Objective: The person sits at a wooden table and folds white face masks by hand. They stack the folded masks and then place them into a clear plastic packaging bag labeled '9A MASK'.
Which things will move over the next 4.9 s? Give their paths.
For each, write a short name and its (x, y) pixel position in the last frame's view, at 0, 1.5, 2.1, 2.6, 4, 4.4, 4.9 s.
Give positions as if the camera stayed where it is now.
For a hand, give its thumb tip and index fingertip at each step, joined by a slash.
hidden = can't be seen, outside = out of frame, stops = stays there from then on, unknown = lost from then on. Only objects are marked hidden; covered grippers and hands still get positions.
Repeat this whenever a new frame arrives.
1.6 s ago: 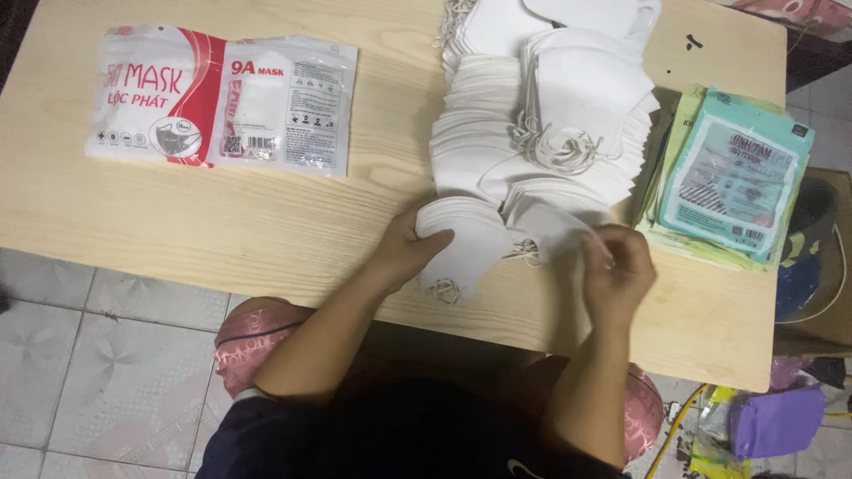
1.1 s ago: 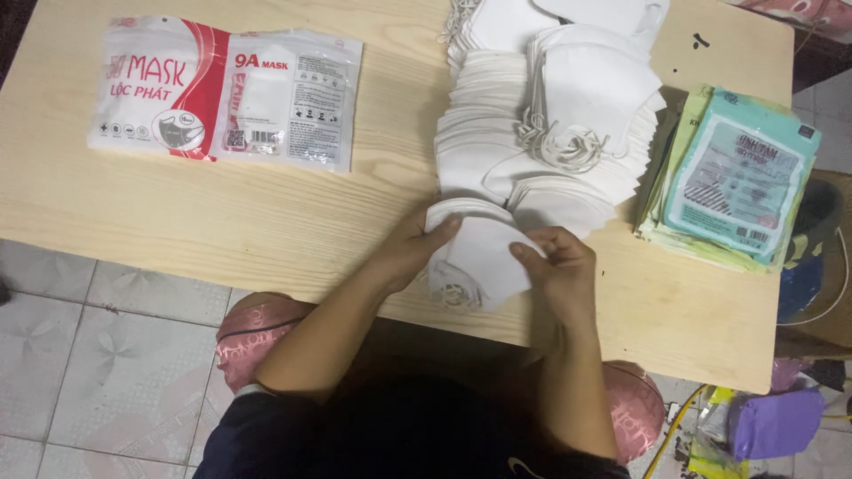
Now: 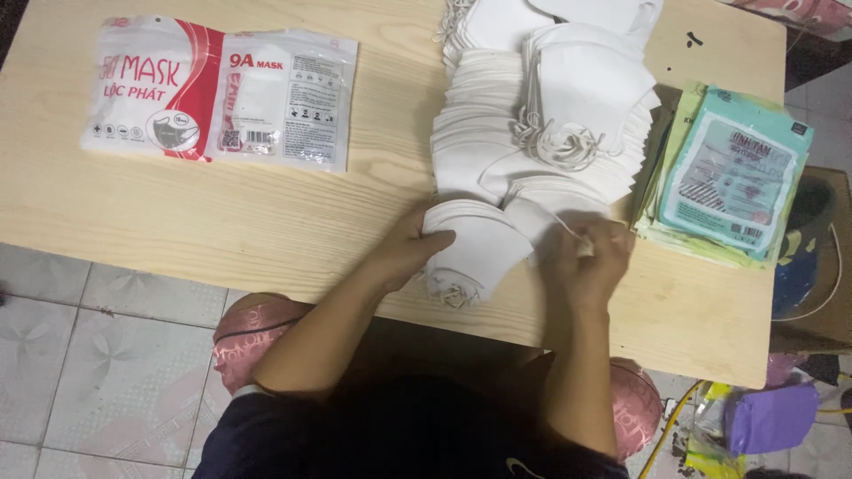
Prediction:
stack of white folded masks: (474, 249) (460, 278) (468, 279) (471, 255) (436, 270) stops
left hand: (459, 229)/(465, 203) (411, 262)/(434, 233) (396, 208)/(434, 204) (461, 241)/(469, 212) (412, 195)/(436, 221) (417, 199)/(437, 216) (418, 203)/(440, 212)
right hand: (564, 229)/(575, 233) (448, 298)/(475, 253) (487, 275)/(487, 259) (514, 268)/(520, 225) (466, 273)/(473, 233) (453, 290)/(455, 265) (457, 291)/(457, 258)

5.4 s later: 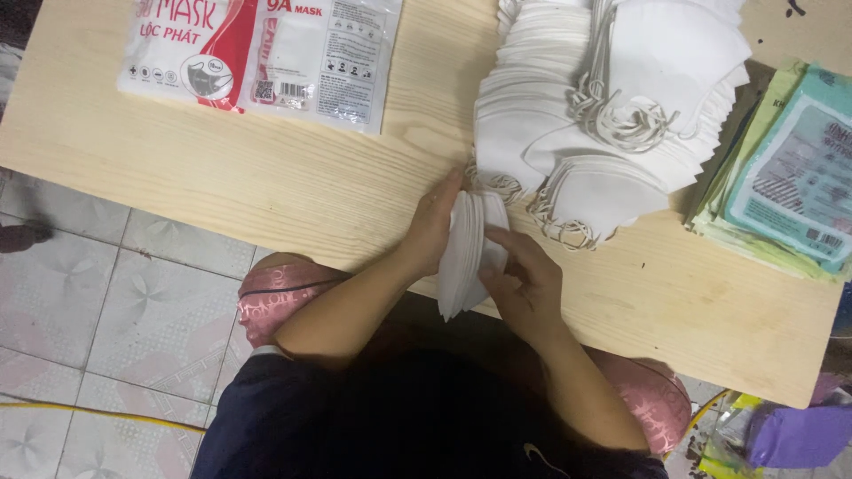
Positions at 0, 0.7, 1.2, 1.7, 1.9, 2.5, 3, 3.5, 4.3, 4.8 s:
stack of white folded masks: (470, 250) (469, 251) (469, 251) (470, 251) (471, 251) (470, 250) (470, 248) (467, 244) (444, 233) (445, 235)
left hand: (458, 166)/(482, 187) (456, 174)/(476, 181) (456, 166)/(479, 178) (452, 168)/(472, 178) (452, 166)/(476, 174) (450, 169)/(475, 180) (453, 169)/(474, 180) (459, 159)/(482, 172) (420, 167)/(459, 180) (387, 189)/(433, 205)
right hand: (484, 265)/(490, 230) (493, 262)/(490, 227) (496, 258)/(488, 229) (489, 268)/(493, 230) (486, 262)/(480, 233) (492, 261)/(488, 229) (485, 268)/(492, 223) (518, 243)/(533, 208) (628, 192)/(658, 186) (633, 203)/(645, 206)

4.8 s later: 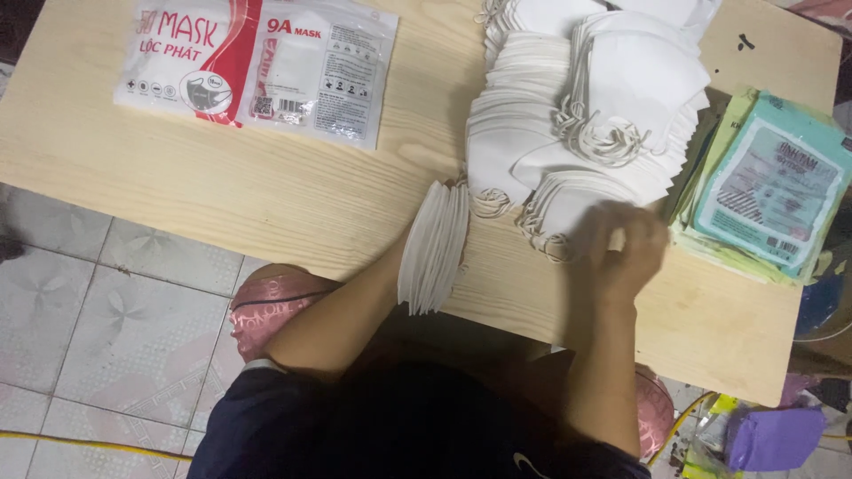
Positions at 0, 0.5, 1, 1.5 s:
stack of white folded masks: (434, 247) (435, 249) (427, 255) (478, 287)
white face mask: (580, 213) (559, 227) (448, 267) hidden
left hand: (378, 204)/(422, 220) (456, 207)/(502, 228) (456, 210)/(493, 237) (504, 276)/(487, 248)
right hand: (608, 217)/(619, 219) (557, 224)/(566, 214) (451, 299)/(458, 303) (472, 304)/(485, 248)

